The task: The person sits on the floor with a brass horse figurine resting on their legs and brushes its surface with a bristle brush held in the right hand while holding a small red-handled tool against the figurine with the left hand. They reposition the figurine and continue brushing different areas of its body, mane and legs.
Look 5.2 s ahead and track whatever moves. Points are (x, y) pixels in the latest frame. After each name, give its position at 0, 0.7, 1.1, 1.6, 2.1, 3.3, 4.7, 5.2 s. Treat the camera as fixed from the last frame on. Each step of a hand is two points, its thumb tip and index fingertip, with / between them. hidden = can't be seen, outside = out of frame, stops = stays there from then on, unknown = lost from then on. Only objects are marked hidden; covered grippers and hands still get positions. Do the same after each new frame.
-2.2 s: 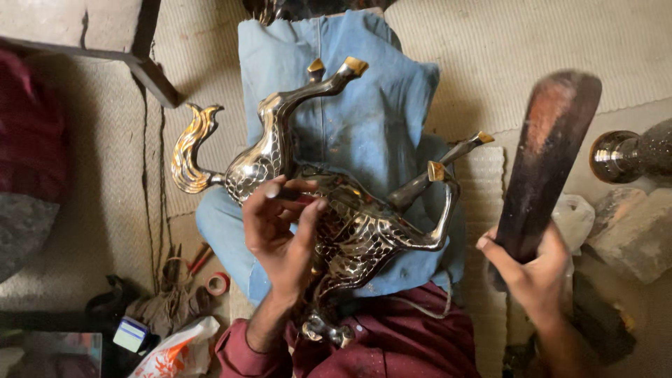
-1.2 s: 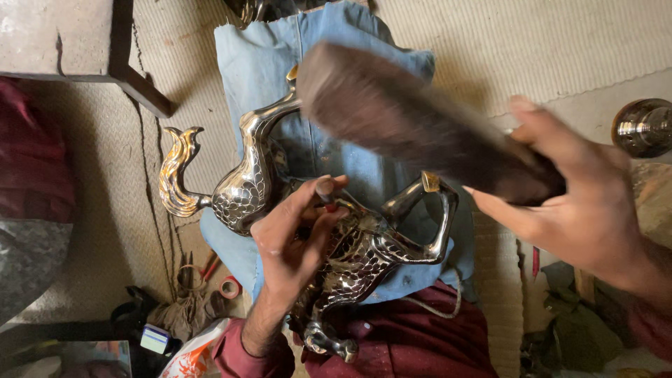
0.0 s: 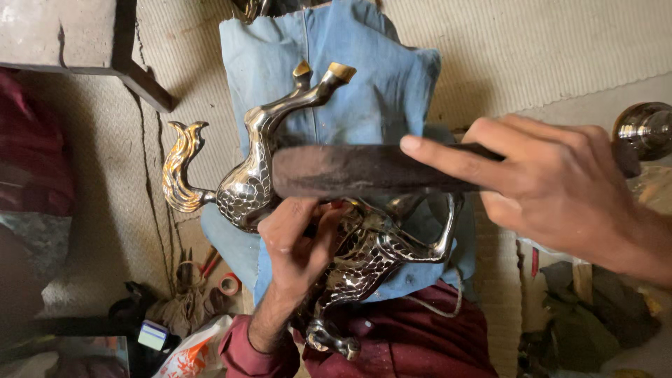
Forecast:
dark wooden mallet stick: (430, 168) (415, 139) (424, 130) (434, 161) (413, 149) (388, 165) (403, 151) (419, 120)
small red-handled metal chisel: (335, 205) (337, 192) (338, 191) (335, 198) (325, 189) hidden (338, 193) (346, 193)
left hand: (336, 206)/(329, 171) (337, 205)/(327, 175) (338, 204)/(328, 178) (339, 203)/(327, 167) (328, 206)/(310, 172) (333, 203)/(323, 182) (341, 204)/(334, 186) (346, 202)/(341, 181)
right hand: (480, 180)/(415, 131) (494, 184)/(436, 126) (494, 181)/(445, 124) (497, 172)/(440, 125) (485, 174)/(439, 123) (443, 157)/(368, 121) (492, 163)/(423, 111) (491, 163)/(434, 121)

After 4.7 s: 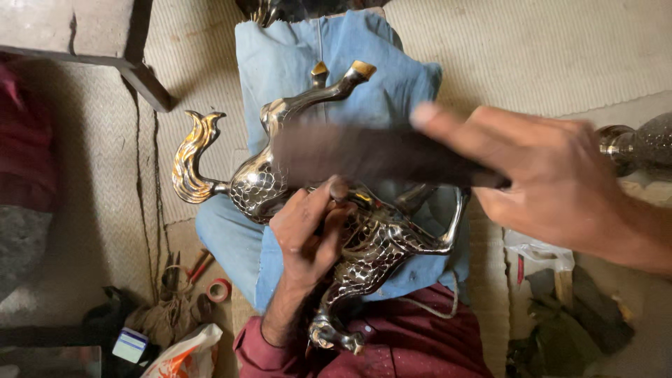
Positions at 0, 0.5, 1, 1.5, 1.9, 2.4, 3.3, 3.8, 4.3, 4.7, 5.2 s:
dark wooden mallet stick: (404, 155) (420, 127) (439, 172) (429, 162) (408, 178) (401, 171) (436, 174) (459, 160) (475, 181) (467, 174) (439, 152)
small red-handled metal chisel: (338, 195) (347, 196) (342, 207) hidden hidden hidden hidden (365, 196) (353, 193) (344, 191) (326, 187)
left hand: (340, 207)/(336, 188) (345, 206)/(344, 183) (342, 207)/(341, 183) (348, 208)/(336, 185) (349, 208)/(343, 197) (353, 209)/(347, 183) (358, 209)/(357, 190) (362, 208)/(362, 190) (365, 210)/(366, 188) (352, 201)/(342, 175) (342, 198)/(319, 172)
right hand: (485, 170)/(426, 117) (484, 170)/(438, 125) (495, 173)/(434, 135) (499, 161)/(441, 133) (480, 173)/(408, 142) (471, 164)/(426, 123) (486, 167)/(437, 134) (517, 183)/(473, 130) (541, 197)/(492, 149) (531, 190)/(482, 136) (530, 156)/(445, 123)

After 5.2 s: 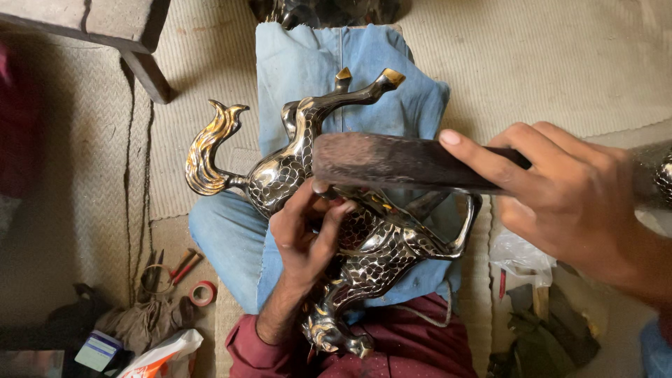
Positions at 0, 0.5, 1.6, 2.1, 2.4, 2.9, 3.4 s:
dark wooden mallet stick: (441, 165) (416, 175) (426, 171) (419, 162) (418, 131) (425, 186) (425, 184)
small red-handled metal chisel: (327, 192) hidden hidden (342, 202) (347, 199) hidden hidden
left hand: (342, 203)/(322, 176) (350, 204)/(336, 186) (354, 208)/(345, 197) (354, 206)/(345, 187) (353, 210)/(347, 189) (355, 212)/(346, 203) (350, 213)/(349, 202)
right hand: (523, 175)/(451, 137) (486, 175)/(421, 139) (507, 180)/(453, 121) (502, 165)/(438, 126) (495, 177)/(432, 123) (504, 183)/(425, 144) (499, 179)/(429, 144)

